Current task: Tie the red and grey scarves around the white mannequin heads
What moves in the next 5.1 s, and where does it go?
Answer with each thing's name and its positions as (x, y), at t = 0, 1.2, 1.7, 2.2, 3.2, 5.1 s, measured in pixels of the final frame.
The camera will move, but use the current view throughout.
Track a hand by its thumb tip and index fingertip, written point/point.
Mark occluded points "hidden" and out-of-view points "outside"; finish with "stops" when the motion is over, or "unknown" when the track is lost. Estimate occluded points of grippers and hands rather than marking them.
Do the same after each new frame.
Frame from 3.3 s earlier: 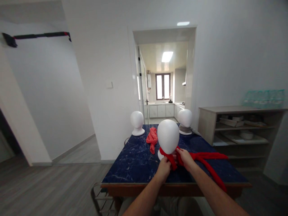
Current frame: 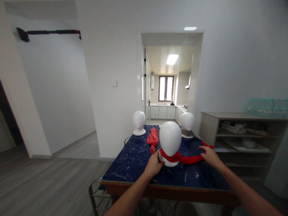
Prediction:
dark red scarf: (178, 158) hidden (193, 142) (196, 144) stops
light red scarf: (153, 139) (153, 139) (153, 139) (153, 139) (153, 139) (242, 133)
white mannequin head: (170, 141) hidden (196, 132) (197, 129) stops
white mannequin head: (139, 122) (139, 122) (139, 122) (139, 122) (139, 121) (164, 142)
left hand: (163, 163)/(160, 149) (165, 163)/(164, 154) (165, 164)/(164, 156) (163, 161)/(164, 157) (141, 130)/(134, 126) (168, 155)/(159, 147)

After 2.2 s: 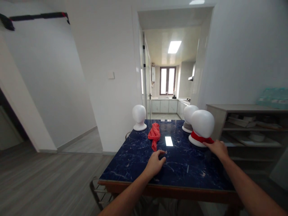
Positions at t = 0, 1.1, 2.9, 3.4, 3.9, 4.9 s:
light red scarf: (154, 134) (154, 134) (263, 128) (221, 152) (198, 146) (192, 126)
white mannequin head: (140, 116) (138, 116) (165, 138) (169, 140) stops
left hand: (165, 158)/(166, 154) (142, 125)/(134, 121) (170, 153)/(161, 144) (174, 153)/(165, 130) unknown
right hand: (204, 141)/(211, 142) (157, 142)/(155, 142) (277, 101)/(281, 97) (211, 130)/(205, 124) (196, 145)/(193, 131) (215, 148)/(212, 147)

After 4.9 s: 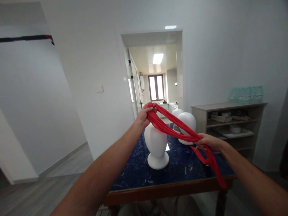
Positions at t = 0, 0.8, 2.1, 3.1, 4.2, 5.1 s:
light red scarf: (176, 128) (179, 126) (168, 125) (159, 160) (159, 168) (157, 162)
left hand: (154, 108)/(151, 104) (163, 100)/(162, 94) unknown
right hand: (194, 143)/(193, 143) (202, 155)/(200, 154) (181, 124)/(176, 121) (167, 163)/(162, 160) (159, 160)/(158, 158) (167, 164)/(163, 163)

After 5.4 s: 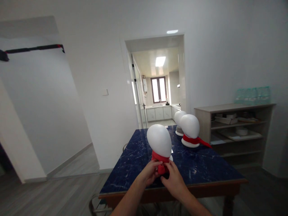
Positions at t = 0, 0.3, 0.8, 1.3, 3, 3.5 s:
light red scarf: (161, 164) (162, 164) (161, 162) (163, 164) (171, 159) (167, 159)
left hand: (163, 162)/(163, 160) (162, 164)/(162, 161) (161, 174)/(161, 161) (160, 169)/(158, 160) (165, 168)/(155, 148) (165, 168)/(154, 147)
right hand: (164, 176)/(161, 165) (160, 173)/(162, 166) (164, 168)/(162, 167) (166, 163)/(165, 164) (187, 162)/(189, 167) (182, 152)/(180, 146)

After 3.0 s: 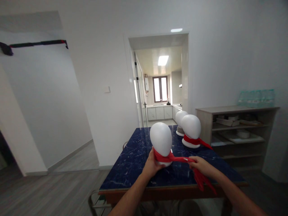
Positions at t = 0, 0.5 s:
right hand: (187, 162)/(189, 167) (183, 152)/(180, 146)

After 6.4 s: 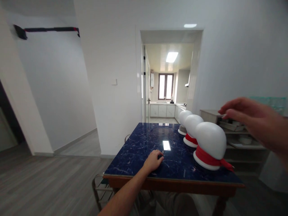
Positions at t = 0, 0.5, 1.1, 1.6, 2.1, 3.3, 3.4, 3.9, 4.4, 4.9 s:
light red scarf: (210, 160) (210, 160) (207, 160) (172, 145) (162, 143) (163, 144) (163, 144) (163, 147) (166, 156) (188, 164)
white mannequin head: (209, 145) (210, 144) (207, 143) (170, 131) (159, 131) stops
left hand: (163, 158)/(164, 157) (163, 158)/(164, 156) (163, 158)/(163, 155) (155, 154)/(156, 145) (153, 154)/(153, 145) (161, 149)/(152, 139) (161, 149)/(152, 139) (160, 149)/(152, 139) (157, 148)/(154, 140) (154, 150)/(150, 140)

